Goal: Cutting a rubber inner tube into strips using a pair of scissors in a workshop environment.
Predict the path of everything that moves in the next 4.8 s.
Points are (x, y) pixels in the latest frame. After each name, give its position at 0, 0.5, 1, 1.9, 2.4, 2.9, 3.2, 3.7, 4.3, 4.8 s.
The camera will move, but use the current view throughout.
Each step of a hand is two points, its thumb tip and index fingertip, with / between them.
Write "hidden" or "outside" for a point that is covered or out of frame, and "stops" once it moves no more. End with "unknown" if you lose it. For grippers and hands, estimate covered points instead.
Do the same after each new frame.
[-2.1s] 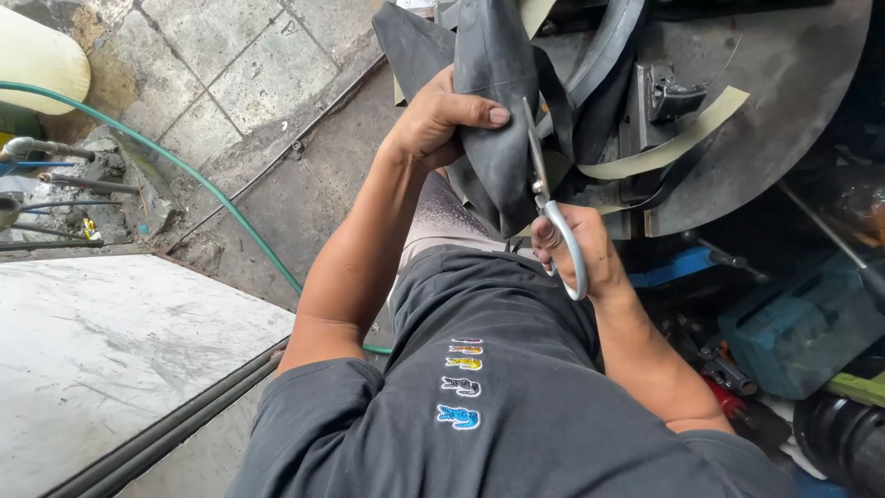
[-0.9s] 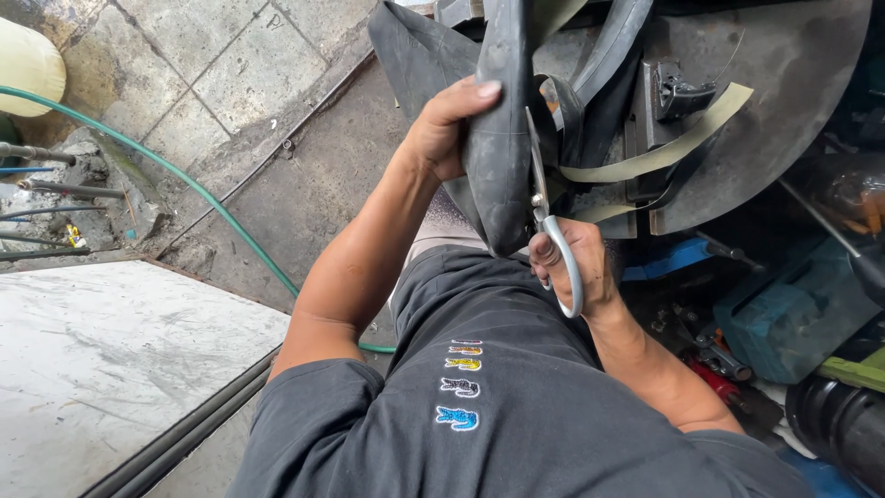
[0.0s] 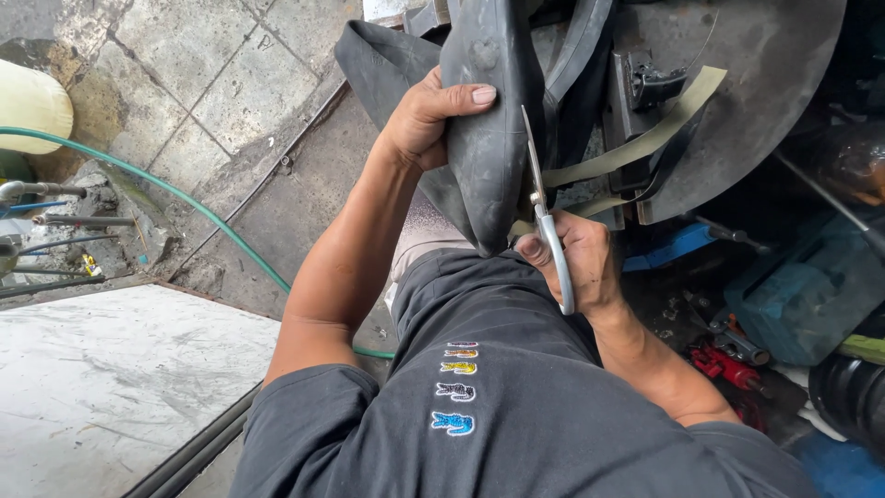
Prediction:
black rubber inner tube: (487, 118) (494, 113) (484, 111) (477, 104) (477, 116) (496, 114) (498, 112) (502, 113) (502, 93) (508, 102)
scissors with gray handles: (539, 205) (549, 200) (542, 206) (568, 224) (543, 220) (546, 184) (550, 173) (546, 174) stops
left hand: (491, 97)/(506, 87) (495, 89)/(510, 85) (470, 100)/(496, 82) (468, 81)/(490, 53) (479, 98)/(491, 67) (491, 93)/(504, 73) (503, 83)/(510, 67) (502, 86)/(510, 63) (512, 114)/(504, 93) (514, 142)/(509, 122)
right hand: (518, 240)/(540, 253) (530, 233)/(560, 257) (530, 240)/(552, 260) (582, 290)/(537, 273) (552, 259)/(533, 257) (532, 217)/(532, 223) (531, 207)/(550, 211) (538, 212)/(541, 226) (526, 212)/(531, 250) (537, 206)/(517, 233)

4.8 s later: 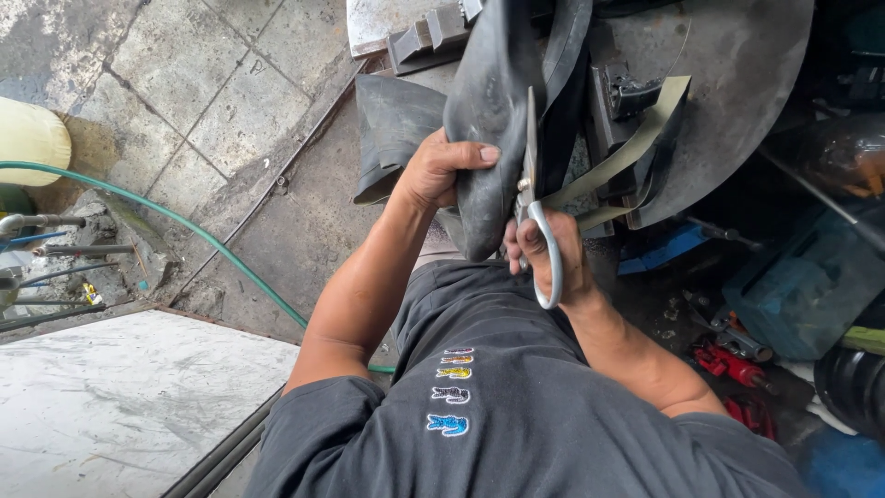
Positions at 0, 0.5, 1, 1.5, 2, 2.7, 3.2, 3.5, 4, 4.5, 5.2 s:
black rubber inner tube: (491, 118) (490, 119) (514, 120) (522, 125) (527, 120) (528, 116) (527, 119) (518, 119) (531, 121) (543, 130) (548, 128)
scissors with gray handles: (528, 191) (542, 199) (561, 198) (566, 205) (553, 205) (559, 198) (559, 182) (560, 189) (569, 209) (572, 207) (580, 203)
left hand: (500, 155)/(493, 136) (449, 104)/(481, 101) (510, 90)/(506, 74) (522, 102)/(530, 80) (516, 112)/(518, 82) (522, 138)/(524, 103) (527, 169)/(524, 136) (514, 169)/(518, 133) (538, 97)/(545, 94) (560, 110)/(564, 95) (567, 107)/(571, 80)
right hand: (523, 217)/(507, 244) (525, 224)/(538, 260) (556, 234)/(554, 255) (559, 246)/(561, 266) (547, 240)/(541, 259) (554, 234)/(547, 257) (563, 200)/(534, 235) (559, 211)/(547, 251) (567, 241)/(559, 266) (571, 239)/(561, 261) (574, 238)/(564, 262)

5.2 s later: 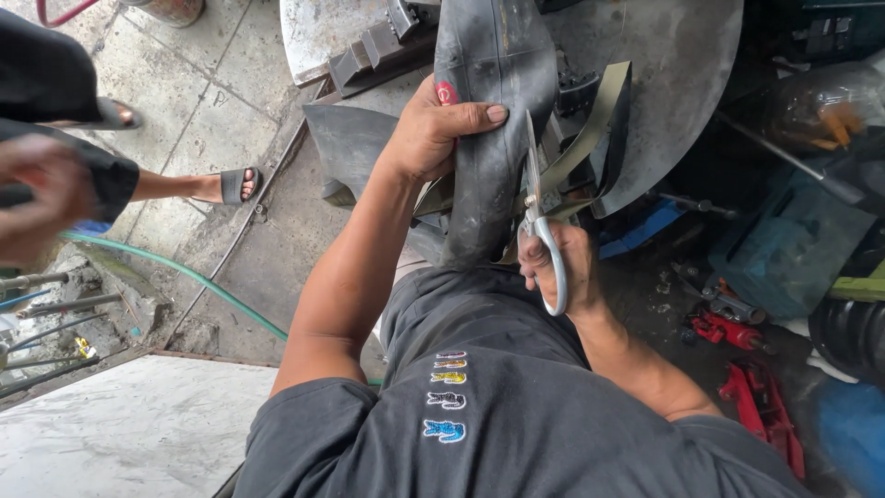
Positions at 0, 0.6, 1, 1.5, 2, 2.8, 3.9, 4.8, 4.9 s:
black rubber inner tube: (491, 138) (504, 121) (493, 108) (487, 101) (490, 100) (505, 105) (530, 62) (527, 72) (530, 79)
scissors with gray handles: (534, 208) (545, 192) (532, 186) (530, 185) (532, 178) (552, 179) (583, 164) (584, 144) (589, 143)
left hand: (504, 116)/(506, 88) (523, 140)/(523, 124) (515, 130)/(506, 118) (504, 133)/(498, 117) (511, 137)/(507, 117) (512, 73)/(521, 57) (534, 94)/(535, 64) (530, 125)/(535, 76) (489, 33)/(541, 30)
right hand: (530, 244)/(529, 266) (542, 223)/(530, 244) (522, 208)/(519, 242) (517, 205)/(525, 242) (522, 191)/(520, 226) (545, 218)/(545, 238) (592, 201)/(585, 234) (581, 165)/(569, 211) (581, 164)/(569, 211)

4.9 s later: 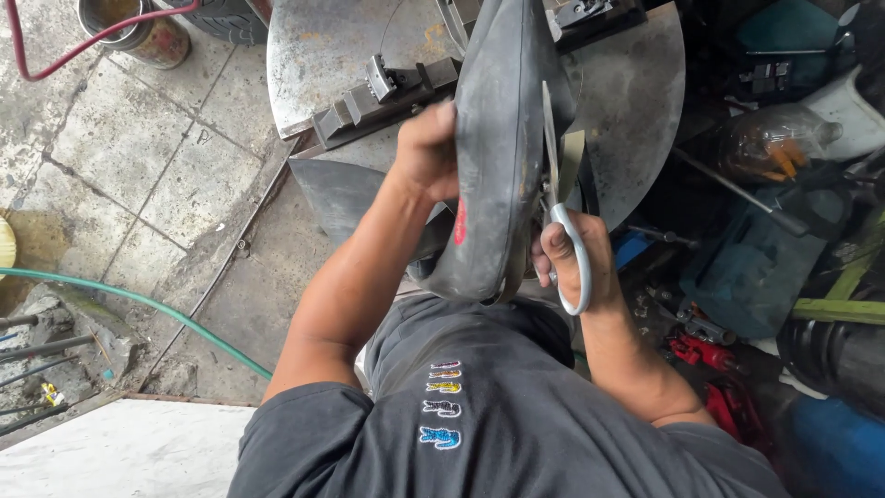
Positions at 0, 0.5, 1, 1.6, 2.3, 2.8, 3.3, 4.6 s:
black rubber inner tube: (498, 145) (444, 135) (387, 50) (480, 102) (599, 76) (598, 87) (602, 52) (582, 75)
scissors with gray handles: (555, 198) (716, 33) outside (540, 171) (651, 145) (640, 151) (632, 159) (623, 161)
left hand: (460, 107)/(506, 103) (535, 37)/(546, 39) (475, 25)/(470, 18) (485, 67)/(492, 55) (661, 30)/(657, 21) (651, 51)/(638, 14) (634, 82)/(629, 65) (536, 87)/(591, 62)
right hand: (548, 219)/(540, 257) (655, 43)/(606, 95) (586, 69)/(573, 99) (524, 216)/(532, 220) (631, 196)/(620, 201) (622, 200)/(611, 209) (618, 201)/(593, 206) (607, 195)/(595, 219)

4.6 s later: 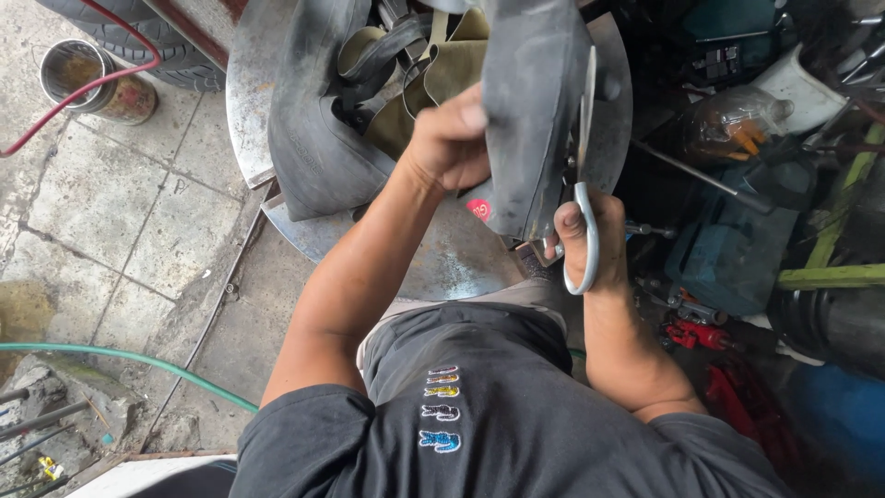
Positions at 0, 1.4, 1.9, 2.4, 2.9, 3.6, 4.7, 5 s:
black rubber inner tube: (526, 104) outside outside (496, 1) (505, 22) (499, 62) (478, 96) (481, 107)
scissors with gray handles: (578, 177) (565, 152) (557, 156) (552, 163) (563, 167) (552, 177) (528, 199) (530, 203)
left hand: (483, 121)/(532, 90) (580, 25)/outside outside (557, 46)/(539, 22) (561, 68)/(544, 42) (534, 87)/(526, 43) (518, 137)/(499, 116) (506, 157)/(489, 135)
right hand: (566, 213)/(563, 232) (552, 196)/(556, 214) (530, 184)/(548, 217) (526, 189)/(540, 220) (542, 196)/(552, 226) (542, 226)/(546, 228) (512, 221)/(518, 246) (513, 230)/(517, 247)

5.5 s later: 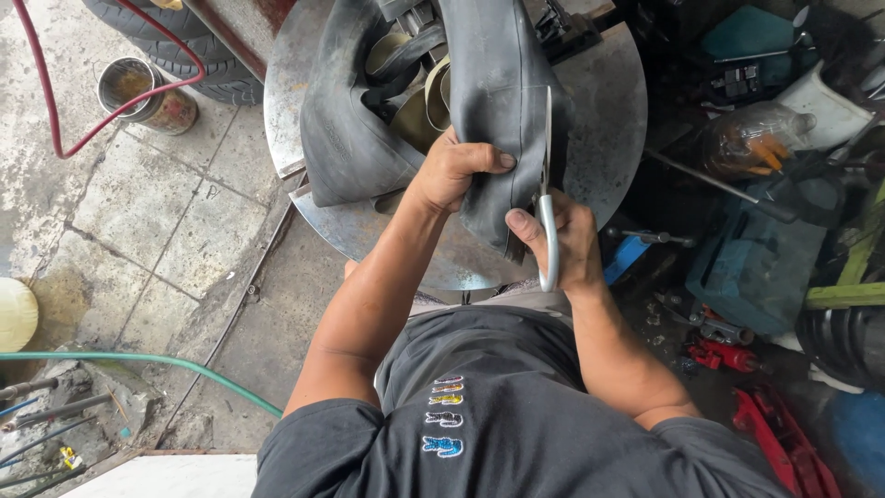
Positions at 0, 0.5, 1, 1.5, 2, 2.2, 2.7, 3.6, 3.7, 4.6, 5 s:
black rubber inner tube: (495, 104) (490, 114) (497, 107) (483, 133) (480, 126) (478, 127) (473, 100) (472, 123) (470, 123) (466, 126) (412, 151)
scissors with gray handles: (545, 191) (535, 201) (537, 175) (527, 190) (525, 181) (522, 183) (518, 187) (520, 193) (518, 193) (514, 166) (473, 200)
left hand: (519, 160)/(508, 139) (442, 58)/(483, 62) (479, 63)/(476, 52) (503, 108)/(494, 81) (492, 93)/(484, 59) (491, 99)/(482, 61) (492, 125)/(487, 81) (506, 171)/(493, 138) (503, 172)/(491, 139) (436, 42)/(442, 38) (375, 94)/(359, 75)
right hand: (504, 206)/(531, 228) (506, 237)/(556, 246) (517, 210)/(551, 226) (518, 224)/(525, 240) (514, 220)/(534, 232) (508, 221)/(539, 236) (503, 220)/(536, 237) (510, 202)/(515, 234) (501, 208)/(510, 240) (493, 206)/(521, 221) (459, 236)/(483, 243)

